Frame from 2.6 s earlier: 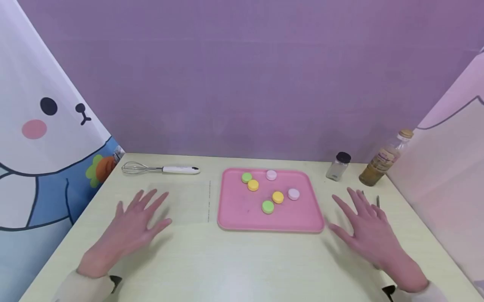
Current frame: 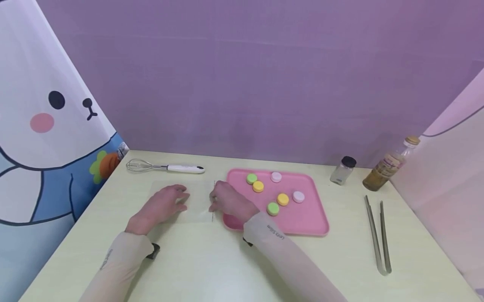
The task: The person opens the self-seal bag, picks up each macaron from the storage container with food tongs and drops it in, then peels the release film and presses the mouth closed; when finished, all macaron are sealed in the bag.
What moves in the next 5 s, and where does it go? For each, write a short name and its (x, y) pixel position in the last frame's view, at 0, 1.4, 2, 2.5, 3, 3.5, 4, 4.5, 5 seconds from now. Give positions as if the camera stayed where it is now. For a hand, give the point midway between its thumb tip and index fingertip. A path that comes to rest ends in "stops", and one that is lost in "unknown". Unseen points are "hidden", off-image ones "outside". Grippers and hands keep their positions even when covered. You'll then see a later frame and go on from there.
left hand: (186, 202) (183, 200) (183, 199) (191, 198) (189, 199) (187, 192) (183, 186) stops
right hand: (209, 211) (208, 201) stops

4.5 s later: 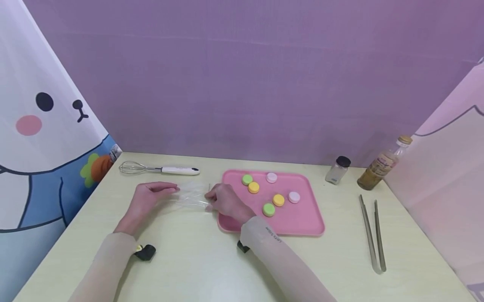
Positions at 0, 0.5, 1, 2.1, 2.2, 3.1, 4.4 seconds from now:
right hand: (203, 202) (206, 201) (223, 194) (287, 237) (292, 242) (350, 254) (383, 244)

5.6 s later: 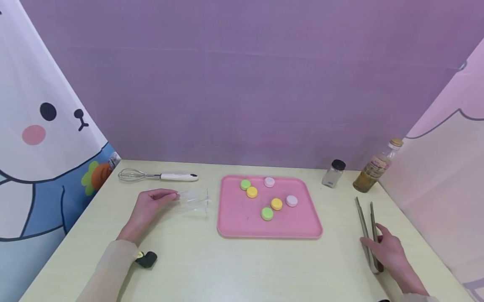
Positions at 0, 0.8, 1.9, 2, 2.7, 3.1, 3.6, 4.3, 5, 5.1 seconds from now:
metal food tongs: (370, 237) (367, 229) (348, 219) (342, 221) (324, 231) (313, 232) (300, 229) (298, 227) (266, 213) (259, 210)
green macaron: (267, 214) (267, 214) (267, 214) (267, 214) (267, 214) (267, 214) (267, 214) (267, 212) (234, 201) (226, 199)
right hand: (370, 230) (370, 232) (354, 231) (349, 231) (331, 240) (322, 241) (311, 236) (308, 235) (275, 221) (268, 218)

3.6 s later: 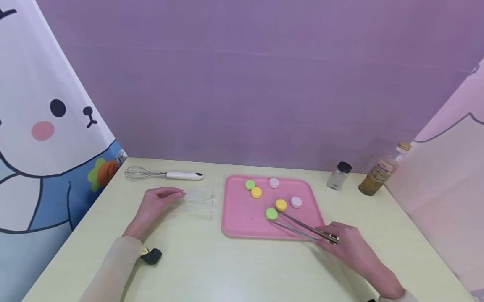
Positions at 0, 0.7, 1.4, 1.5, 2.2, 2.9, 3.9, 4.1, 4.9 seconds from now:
metal food tongs: (305, 230) (303, 229) (271, 214) (264, 211) (239, 209) (209, 209) (200, 207) (204, 208) (256, 213)
green macaron: (271, 214) (271, 213) (238, 201) (231, 199) (209, 202) (181, 207) (172, 207) stops
right hand: (315, 238) (313, 237) (279, 221) (272, 219) (246, 216) (220, 213) (208, 212) (211, 212) (266, 219)

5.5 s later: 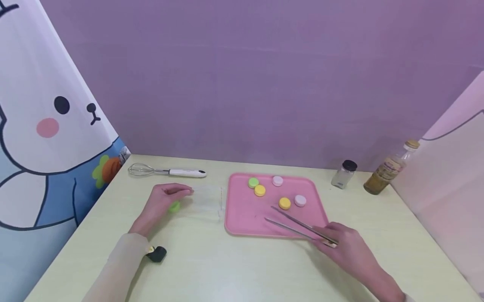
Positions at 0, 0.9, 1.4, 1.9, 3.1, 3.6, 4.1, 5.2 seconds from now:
metal food tongs: (302, 228) (338, 230) (334, 224) (327, 217) (329, 216) (314, 215) (283, 218) (230, 209)
pale pink macaron: (300, 200) (300, 200) (300, 200) (300, 200) (302, 198) (283, 196) (252, 204) (203, 203)
right hand: (312, 237) (348, 241) (342, 233) (335, 227) (337, 226) (323, 225) (293, 225) (238, 216)

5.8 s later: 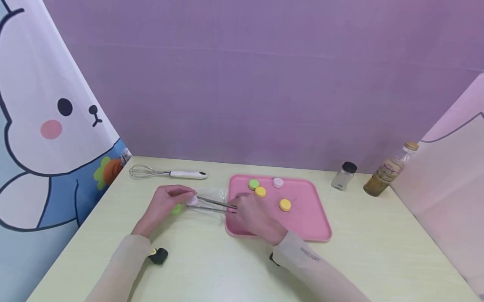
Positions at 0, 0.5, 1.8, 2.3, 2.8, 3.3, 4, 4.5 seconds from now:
metal food tongs: (217, 206) (212, 204) (226, 208) (246, 212) (271, 217) (296, 227) (327, 231) (321, 228)
right hand: (226, 211) (219, 210) (234, 217) (255, 218) (281, 227) (306, 236) (337, 242) (332, 238)

